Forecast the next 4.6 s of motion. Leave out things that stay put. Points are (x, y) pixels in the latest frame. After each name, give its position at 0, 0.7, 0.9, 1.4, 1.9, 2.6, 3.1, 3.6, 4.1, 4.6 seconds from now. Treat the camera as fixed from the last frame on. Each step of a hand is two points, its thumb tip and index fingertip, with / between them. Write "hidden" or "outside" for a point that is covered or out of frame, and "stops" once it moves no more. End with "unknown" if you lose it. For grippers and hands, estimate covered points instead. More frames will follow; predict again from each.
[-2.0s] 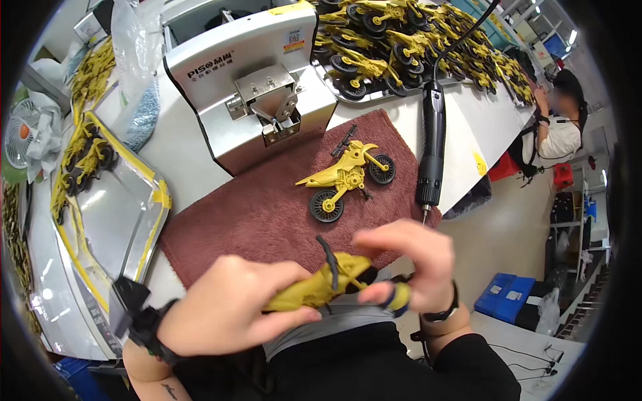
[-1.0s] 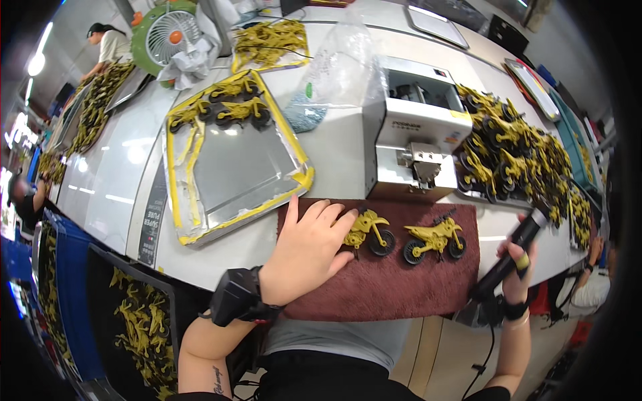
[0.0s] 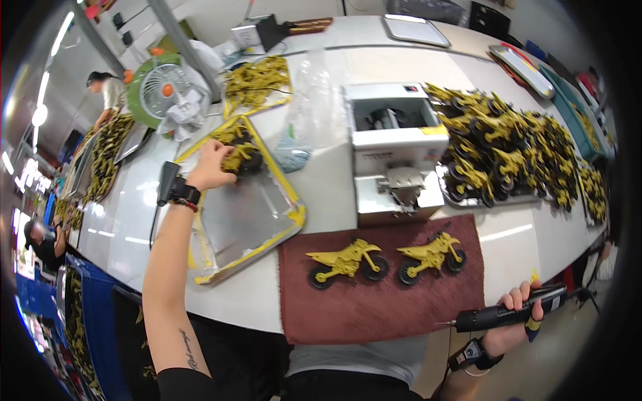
black electric screwdriver: (507, 311) (513, 330) (514, 337) (514, 345) (510, 335) (512, 334) (523, 308) (517, 239) (466, 173) (439, 164)
yellow toy motorcycle: (235, 158) (331, 325) (397, 318) (439, 295) stops
yellow toy motorcycle: (247, 162) (355, 315) (354, 315) (351, 316) (348, 316) (348, 316) (357, 307) stops
left hand: (231, 178)/(228, 150) (316, 337)/(324, 303) (387, 332)/(398, 289) (408, 303)/(415, 270) (350, 240)/(355, 235) (358, 327)/(365, 290) (349, 326)/(351, 296) (343, 324)/(344, 298) stops
right hand: (538, 302)/(538, 279) (539, 332)/(543, 307) (539, 339)/(543, 315) (539, 348)/(544, 326) (538, 340)/(544, 313) (541, 339)/(551, 307) (568, 317)/(581, 273) (589, 221)/(586, 173) (505, 120)/(488, 95) (454, 131)/(453, 100)

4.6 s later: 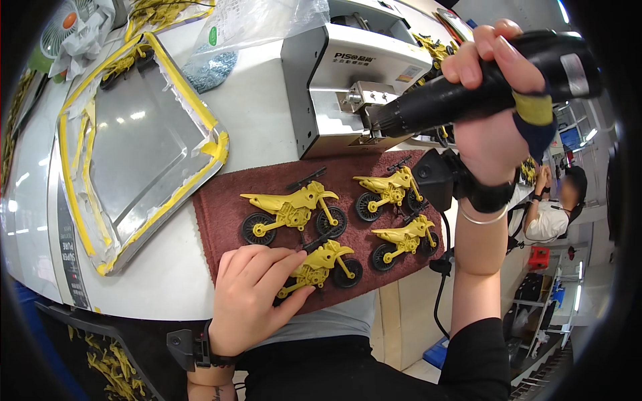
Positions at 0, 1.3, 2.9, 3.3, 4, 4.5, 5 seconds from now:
black electric screwdriver: (481, 85) (423, 327) (499, 140) (494, 104) (497, 117) (461, 236) (420, 289)
right hand: (512, 57)/(503, 29) (444, 397)/(492, 356) (606, 169)/(593, 108) (557, 74)/(537, 49) (569, 98)/(554, 70) (545, 263)/(554, 208) (441, 354)/(476, 293)

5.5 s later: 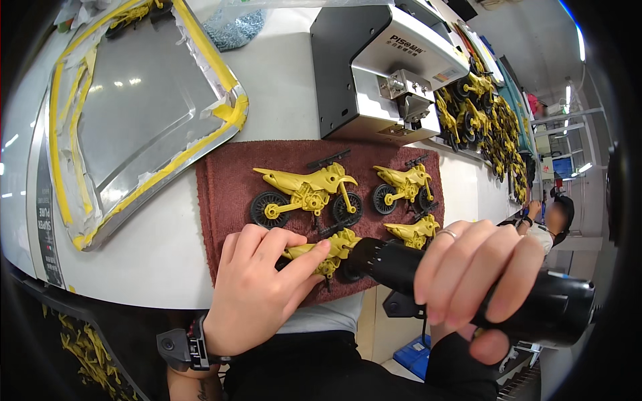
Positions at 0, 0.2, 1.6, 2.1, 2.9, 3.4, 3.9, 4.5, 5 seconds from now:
black electric screwdriver: (466, 284) (514, 250) (522, 166) (485, 305) (468, 317) (477, 322) (517, 303) (529, 116) (480, 315)
left hand: (311, 280)/(321, 247) (313, 280)/(325, 248) (381, 385)/(428, 392) (307, 273)/(326, 247) (305, 274)/(327, 247) (310, 274)/(330, 247) (310, 275)/(330, 249) (347, 298)/(361, 252) (355, 272)/(361, 244)
right hand: (463, 347)/(498, 300) (570, 314)/(590, 244) (590, 168)/(580, 146) (503, 352)/(523, 316) (451, 373)/(481, 355) (438, 382)/(494, 351) (536, 362)/(572, 315) (566, 104)/(561, 81) (506, 377)/(545, 316)

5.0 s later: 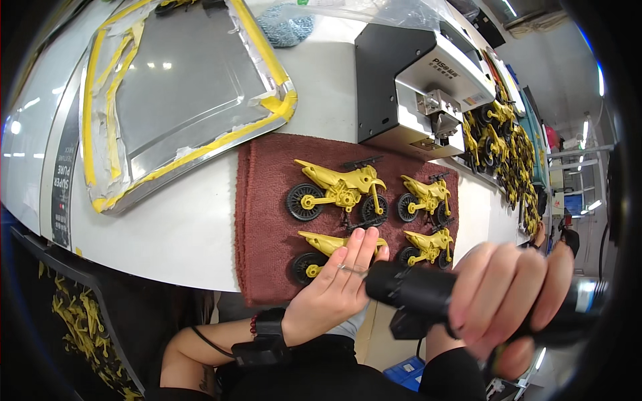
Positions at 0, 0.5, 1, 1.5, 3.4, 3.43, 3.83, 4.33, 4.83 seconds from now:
black electric screwdriver: (481, 299) (418, 328) (450, 307) (529, 139) (481, 231) (486, 233) (487, 262) (478, 281) (476, 285)
left hand: (363, 272)/(372, 246) (368, 274)/(379, 243) (364, 273)/(372, 245) (359, 272)/(372, 242) (365, 289)/(378, 261) (368, 294)/(380, 267) (366, 308)/(362, 275) (367, 303)/(362, 298) (371, 298)/(361, 298)
right hand: (507, 357)/(540, 303) (406, 383)/(459, 345) (462, 366)/(501, 314) (562, 127)/(564, 116) (556, 240)/(549, 203) (557, 238)/(550, 203) (548, 258)/(540, 234) (538, 278)/(530, 255) (534, 287)/(528, 259)

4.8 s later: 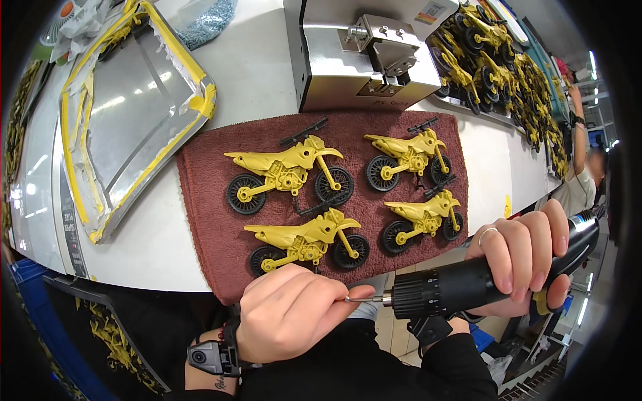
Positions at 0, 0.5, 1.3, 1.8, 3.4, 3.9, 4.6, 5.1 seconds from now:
black electric screwdriver: (490, 277) (491, 276) (492, 283) (538, 211) (237, 305) (450, 224) (520, 13) (490, 184)
left hand: (358, 291)/(337, 295) (357, 291)/(335, 295) (353, 295)/(346, 291) (369, 296)/(354, 265) (354, 277)/(361, 225) (350, 274)/(362, 229) (276, 159)/(272, 123) (279, 192)/(280, 158)
right hand: (566, 286)/(562, 239) (559, 291)/(560, 245) (556, 308)/(562, 261) unknown

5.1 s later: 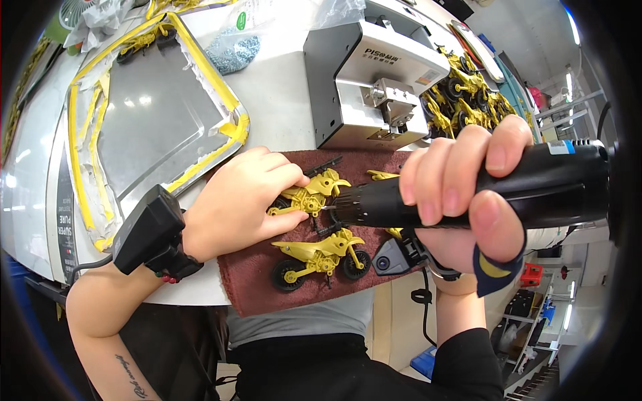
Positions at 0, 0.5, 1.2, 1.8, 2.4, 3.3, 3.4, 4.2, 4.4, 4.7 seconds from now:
black electric screwdriver: (466, 192) (421, 201) (504, 101) (476, 131) (440, 137) (505, 108) (502, 111) (469, 188) (464, 195) (456, 207)
left hand: (296, 214)/(299, 184) (296, 216)/(303, 186) (294, 214)/(301, 187) (296, 215)/(305, 186) (295, 216)/(308, 187) stops
right hand: (486, 202)/(501, 156) (391, 220)/(439, 168) (545, 76)/(541, 62) (517, 108)/(512, 82) (419, 123)/(443, 97) (545, 91)/(545, 79) (536, 89)/(537, 74) (498, 195)/(507, 156) (476, 207)/(494, 166) (460, 227)/(484, 181)

